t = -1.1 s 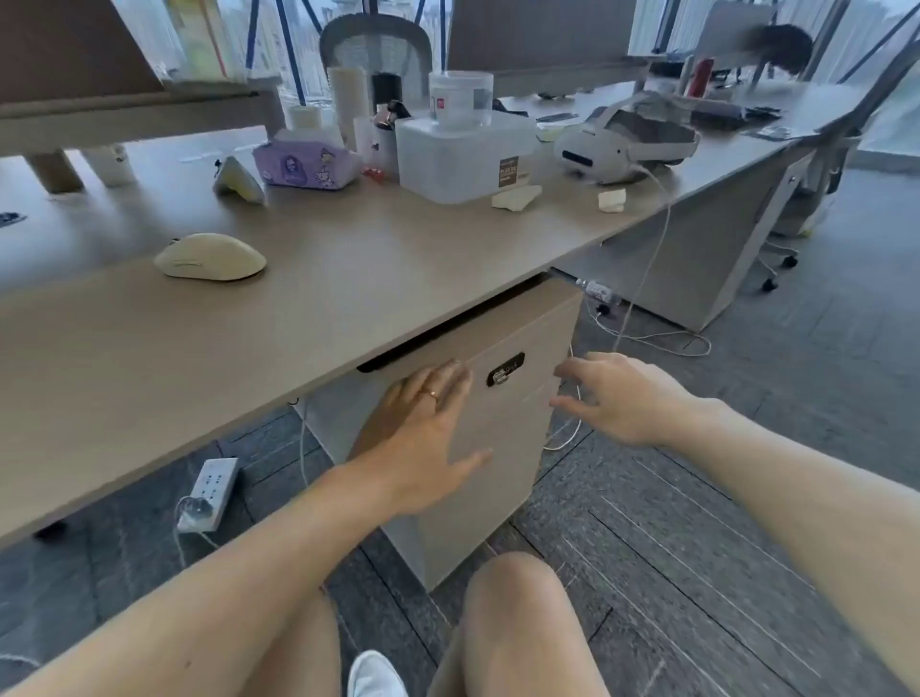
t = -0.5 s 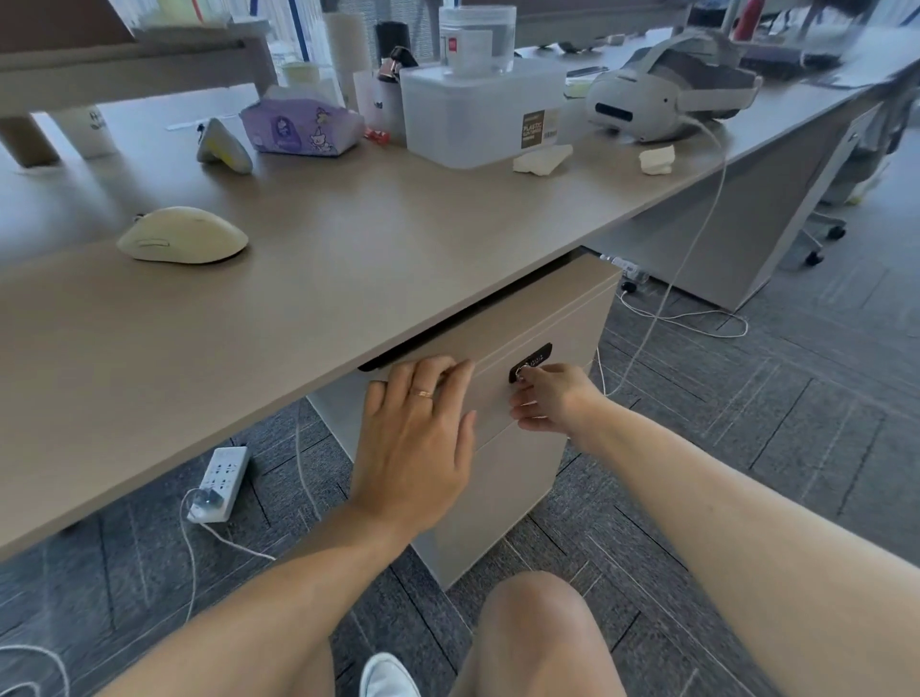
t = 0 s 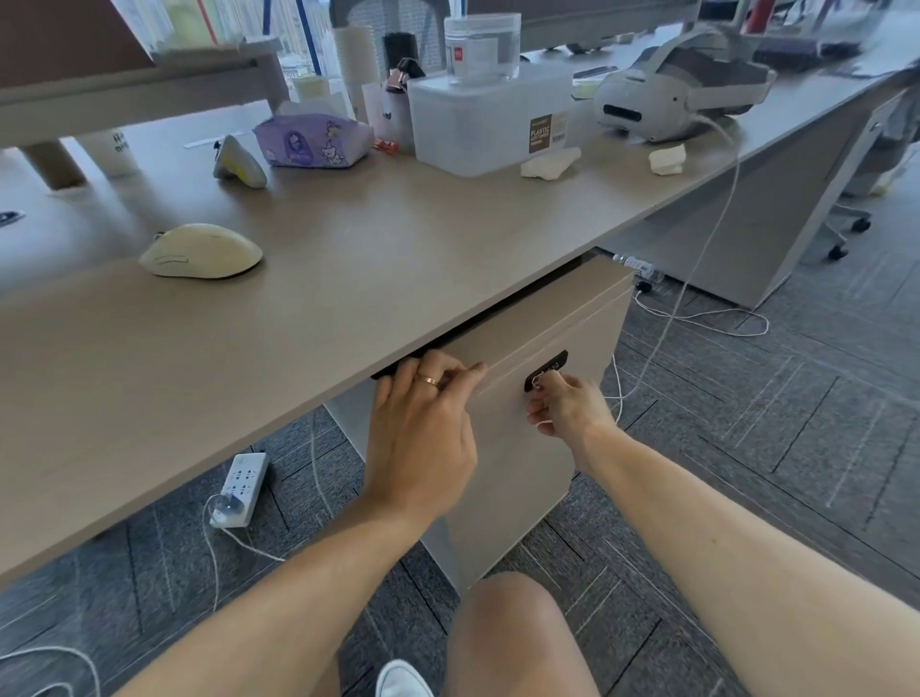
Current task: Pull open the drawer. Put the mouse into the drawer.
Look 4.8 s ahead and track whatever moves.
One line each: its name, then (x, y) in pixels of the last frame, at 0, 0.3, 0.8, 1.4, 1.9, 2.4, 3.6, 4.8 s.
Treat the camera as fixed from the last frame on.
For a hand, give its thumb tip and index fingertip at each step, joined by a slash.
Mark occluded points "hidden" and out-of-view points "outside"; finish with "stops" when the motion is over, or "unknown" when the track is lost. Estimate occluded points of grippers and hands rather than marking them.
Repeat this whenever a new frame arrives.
beige drawer with black lock: (540, 379) (586, 425) (716, 528) (790, 585) (767, 583) stops
cream computer mouse: (201, 251) (201, 251) (201, 251) (201, 251) (201, 251) (201, 251) (175, 253) (471, 150)
left hand: (449, 406)/(475, 369) (488, 421)/(478, 370) (565, 499)/(483, 360) (578, 515)/(484, 365) (575, 520)/(488, 356) (410, 266)/(333, 173) (72, 354)/(63, 306) (520, 466)/(497, 354)
right hand: (544, 380)/(531, 396) (604, 421)/(585, 437) (734, 520)/(725, 548) (811, 575)/(799, 603) (859, 535)/(887, 530) (616, 343)/(631, 217) (164, 271)/(144, 234) (469, 208)/(425, 104)

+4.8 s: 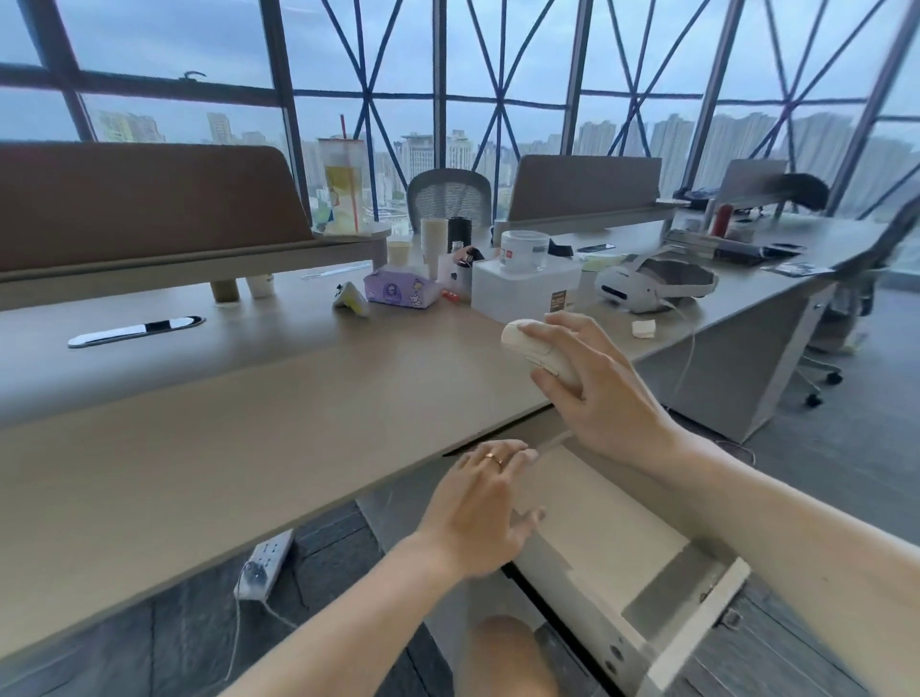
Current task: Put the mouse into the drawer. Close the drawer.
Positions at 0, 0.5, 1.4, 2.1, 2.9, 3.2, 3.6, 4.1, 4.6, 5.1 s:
beige drawer with black lock: (696, 629) (696, 629) (696, 629) (696, 629) (696, 629) (689, 603) (647, 566) (591, 511) (560, 482) (547, 471)
cream computer mouse: (540, 352) (607, 399) (591, 533) (605, 518) (623, 515) (623, 515) (623, 515) (623, 515) hidden hidden
left hand: (548, 507)/(535, 442) (577, 557)/(505, 452) (571, 551)/(506, 464) (571, 550)/(506, 464) (581, 550)/(510, 459) (585, 543)/(511, 453) (591, 541)/(511, 451) (565, 518)/(516, 456) (506, 500)/(512, 461) (475, 497)/(509, 461)
right hand: (536, 372)/(521, 330) (602, 418)/(591, 378) (577, 546)/(571, 518) (614, 545)/(584, 502) (672, 548)/(699, 501) (673, 525)/(758, 525) (667, 520)/(709, 501) (602, 470)/(640, 463) (574, 452)/(602, 442) (562, 460)/(585, 431)

